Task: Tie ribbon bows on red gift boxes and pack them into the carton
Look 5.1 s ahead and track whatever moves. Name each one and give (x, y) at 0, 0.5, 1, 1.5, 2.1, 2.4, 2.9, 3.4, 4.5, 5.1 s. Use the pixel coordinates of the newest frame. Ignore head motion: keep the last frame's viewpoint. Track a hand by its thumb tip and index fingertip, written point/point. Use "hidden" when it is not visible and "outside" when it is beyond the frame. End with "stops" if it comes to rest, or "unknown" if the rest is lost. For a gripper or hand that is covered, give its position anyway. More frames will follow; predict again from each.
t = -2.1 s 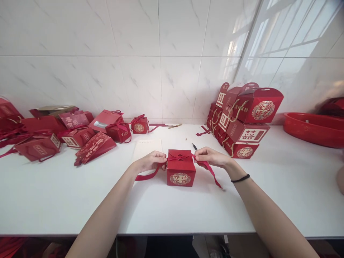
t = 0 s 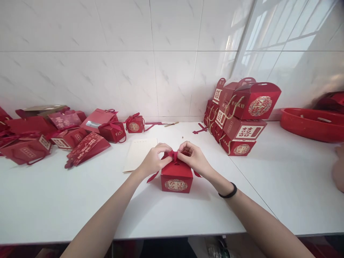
small red gift box with ribbon and gold emblem: (177, 176) (177, 176) (178, 173) (178, 170) (178, 168) (178, 168) (177, 168) (177, 167) (178, 163) (171, 191)
left hand: (172, 157)/(173, 159) (176, 152)/(179, 160) (174, 149)/(178, 157) (174, 149)/(179, 157) (169, 148)/(173, 156) (171, 152)/(170, 155) (171, 152)/(170, 157) (167, 155)/(167, 161) (166, 161)/(166, 167) (157, 184)/(157, 196)
right hand: (176, 155)/(181, 153) (176, 153)/(179, 153) (180, 154)/(180, 155) (181, 152)/(180, 156) (188, 148)/(186, 152) (180, 154)/(183, 153) (184, 154)/(183, 155) (185, 155)/(183, 157) (182, 159)/(188, 165) (178, 186)/(189, 197)

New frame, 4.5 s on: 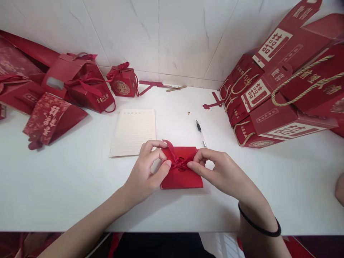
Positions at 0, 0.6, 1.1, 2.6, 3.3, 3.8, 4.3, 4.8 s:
small red gift box with ribbon and gold emblem: (181, 168) (169, 215) (163, 225) (176, 198) (189, 219) (186, 221) (188, 220) (190, 223)
left hand: (165, 162)/(164, 171) (151, 203)/(150, 218) (142, 210)/(136, 226) (155, 187)/(148, 201) (171, 210)/(166, 219) (171, 213)/(164, 229) (170, 213)/(165, 221) (180, 214)/(178, 216)
right hand: (188, 164)/(196, 173) (180, 211)/(193, 223) (177, 221)/(190, 229) (177, 222)/(194, 174) (215, 221)/(214, 221) (202, 220)/(207, 229) (213, 217)/(216, 227) (207, 186)/(210, 194)

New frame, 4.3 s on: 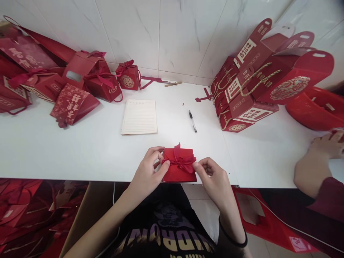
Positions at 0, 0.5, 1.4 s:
left hand: (167, 160)/(164, 166) (174, 161)/(172, 162) (167, 159)/(160, 170)
right hand: (194, 160)/(197, 171) (191, 143)/(194, 151) (190, 164)/(196, 174)

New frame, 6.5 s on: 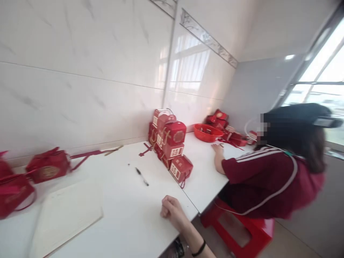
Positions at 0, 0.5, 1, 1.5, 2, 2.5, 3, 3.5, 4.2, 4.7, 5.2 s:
cream lined notepad: (69, 215) (69, 215) (69, 215) (129, 206) (148, 206) (149, 206) (149, 206) hidden hidden hidden (149, 206)
black and clear pen: (142, 176) (142, 176) (140, 177) (157, 171) (155, 173) (155, 177) (154, 174) stops
right hand: (161, 200)/(164, 206) (161, 200)/(164, 208) (141, 181)/(140, 176) (152, 172)/(152, 171) (150, 167)/(152, 174) (144, 174)/(149, 177) (144, 178)/(150, 182) (145, 173)/(149, 178) stops

